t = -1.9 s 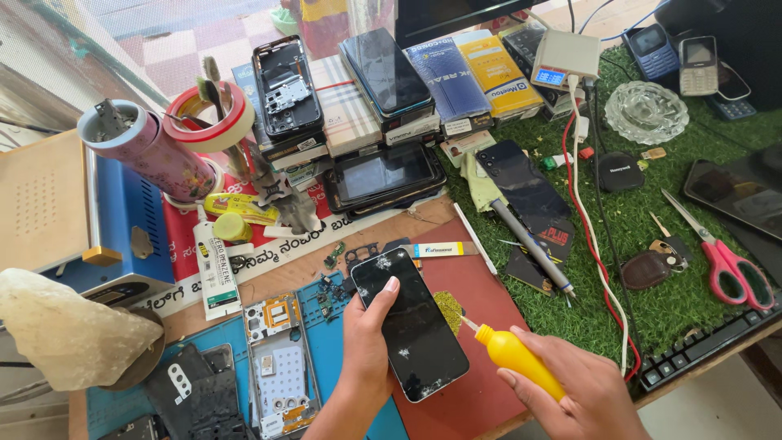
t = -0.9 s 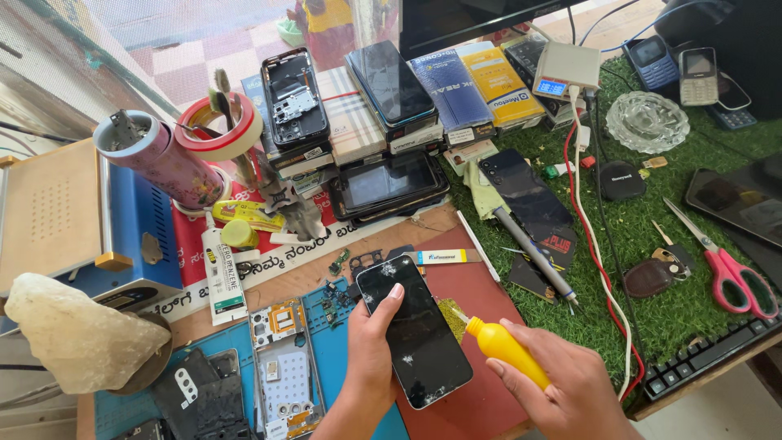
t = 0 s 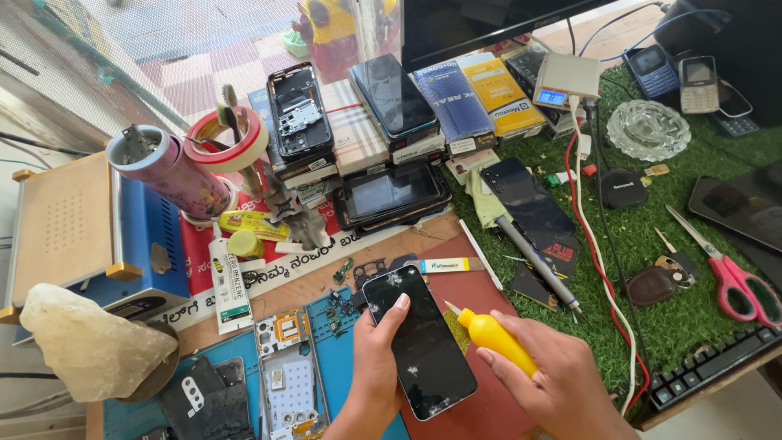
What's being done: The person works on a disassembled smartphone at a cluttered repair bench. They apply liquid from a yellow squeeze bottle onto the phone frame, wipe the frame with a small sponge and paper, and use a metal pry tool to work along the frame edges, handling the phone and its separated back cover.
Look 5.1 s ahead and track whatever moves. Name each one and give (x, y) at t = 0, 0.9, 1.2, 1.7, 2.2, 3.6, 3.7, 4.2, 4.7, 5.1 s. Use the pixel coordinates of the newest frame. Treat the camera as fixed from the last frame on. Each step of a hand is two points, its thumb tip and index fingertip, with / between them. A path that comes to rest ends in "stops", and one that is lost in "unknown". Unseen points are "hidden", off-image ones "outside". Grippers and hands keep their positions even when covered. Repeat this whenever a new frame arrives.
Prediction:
black smartphone with cracked screen: (420, 342) (420, 343) (420, 344) (419, 340) (418, 340) (429, 352) (432, 356) (441, 359) stops
yellow squeeze bottle: (497, 342) (488, 323) (491, 280) (404, 222) (405, 232) stops
small yellow-green sheet: (457, 330) (457, 330) (457, 330) (457, 330) (457, 330) (473, 365) (474, 369) (480, 364) (485, 386) (483, 393)
left hand: (403, 298)/(411, 295) (401, 300)/(408, 299) (404, 300)/(412, 297) (400, 297)/(407, 296) (400, 297)/(409, 297) (413, 307)/(424, 305) (418, 309)/(429, 309) (432, 318)/(436, 312) (429, 321)/(434, 320) (432, 322)/(438, 320)
right hand: (488, 358)/(499, 319) (479, 337)/(488, 298) (475, 296)/(483, 260) (396, 240)/(404, 208) (450, 267)/(462, 256) (472, 357)/(494, 382) (473, 362)/(492, 387) (479, 348)/(475, 373) (474, 360)/(487, 390) (478, 368)/(482, 394)

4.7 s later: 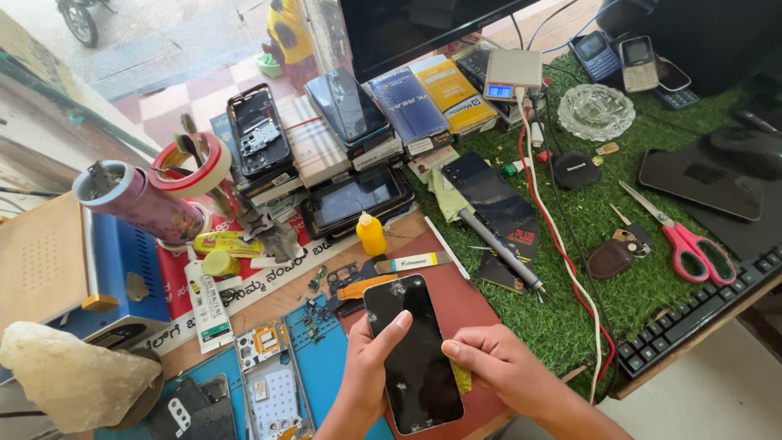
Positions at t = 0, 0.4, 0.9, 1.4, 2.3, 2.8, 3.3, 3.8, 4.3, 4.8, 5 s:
black smartphone with cracked screen: (413, 354) (414, 357) (417, 356) (411, 354) (402, 317) (425, 321) (435, 325) (433, 328) (431, 333) (431, 328) (432, 325)
small yellow-green sheet: (461, 373) (459, 380) (455, 367) (467, 360) (480, 328) (498, 337) (512, 335) (523, 366) (514, 380) (504, 372) (503, 364)
left hand: (402, 317)/(408, 316) (404, 317)/(411, 315) (410, 319)/(416, 319) (399, 312)/(412, 311) (367, 303)/(385, 292) (427, 326)/(369, 287) (480, 370)/(462, 342) (486, 372)/(462, 345) (466, 351)/(461, 349) (486, 353)/(465, 337) (485, 348)/(467, 332)
right hand: (449, 350)/(465, 377) (453, 357)/(460, 382) (449, 342)/(457, 369) (467, 346)/(472, 368) (461, 367)/(458, 336) (485, 359)/(479, 332) (506, 361)/(495, 334) (533, 382)/(547, 373) (520, 389)/(527, 373) (510, 383)/(520, 377) (510, 374)/(520, 369)

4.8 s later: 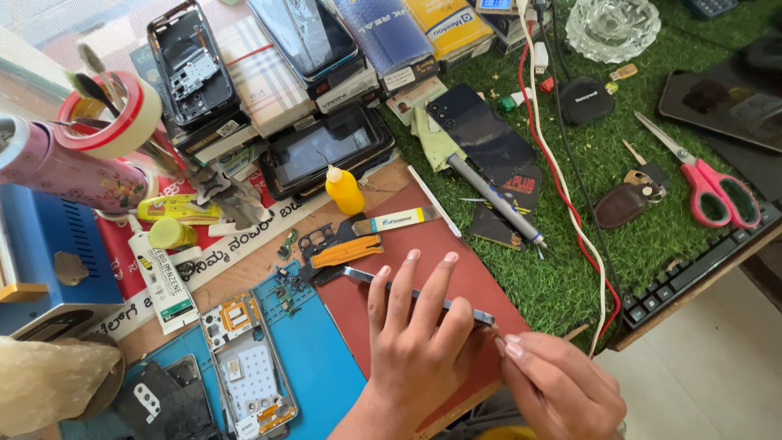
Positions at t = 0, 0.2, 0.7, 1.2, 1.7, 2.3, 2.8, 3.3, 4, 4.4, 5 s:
small yellow-green sheet: (500, 340) (499, 332) (495, 327) (502, 333) (496, 334) (494, 331) (508, 326) (487, 249) (497, 252) stops
white-handled blade pry tool: (434, 202) (434, 202) (434, 202) (434, 202) (434, 202) (434, 202) (434, 202) (434, 202) (572, 240) (589, 352) (585, 353)
left hand: (480, 320)/(457, 306) (480, 315)/(459, 300) (469, 309)/(457, 297) (478, 308)/(457, 300) (470, 307)/(456, 300) (463, 304)/(453, 304) (470, 303)/(452, 304) (485, 309)/(453, 309) (496, 319)/(454, 307) stops
right hand: (507, 349)/(518, 345) (507, 340)/(519, 338) (497, 330)/(509, 327) (510, 337)/(519, 321) (501, 329)/(514, 326) (501, 328)/(509, 321) (521, 321)/(520, 306) (485, 230)/(487, 220) (556, 257)/(544, 242) (548, 341)/(553, 324) (542, 337)/(550, 321)

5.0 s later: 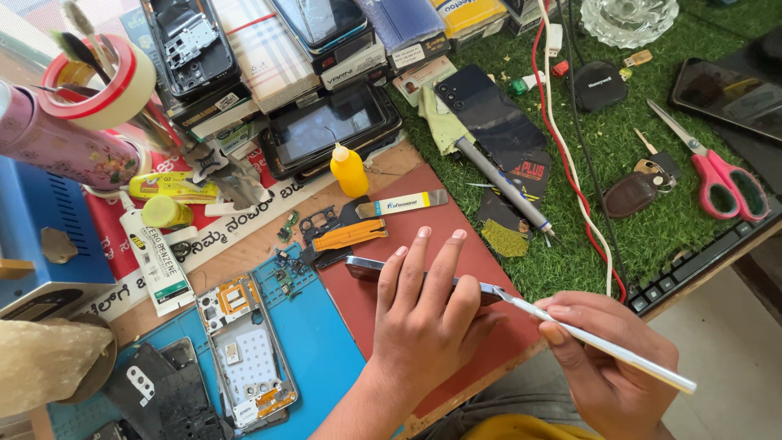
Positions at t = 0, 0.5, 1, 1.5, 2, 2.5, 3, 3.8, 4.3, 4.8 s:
black smartphone with cracked screen: (424, 280) (424, 279) (425, 280) (423, 284) (421, 290) stops
white-handled blade pry tool: (595, 341) (588, 349) (580, 352) (598, 311) (581, 327) (571, 339) (570, 335) (567, 354) (573, 333) (570, 329)
left hand: (499, 306)/(464, 286) (498, 305)/(465, 282) (499, 306)/(465, 283) (500, 315)/(458, 299) (505, 318)/(459, 296) (510, 321)/(451, 315) (528, 330)/(454, 320) (502, 322)/(446, 326) (503, 321)/(449, 321) (490, 314)/(450, 317)
right hand: (550, 325)/(558, 309) (541, 328)/(552, 310) (533, 328)/(546, 309) (562, 313)/(553, 301) (567, 334)/(551, 320) (553, 347)/(538, 333) (550, 345)/(540, 333) (535, 356)/(533, 339) (541, 337)/(531, 336) (541, 332)/(528, 332)

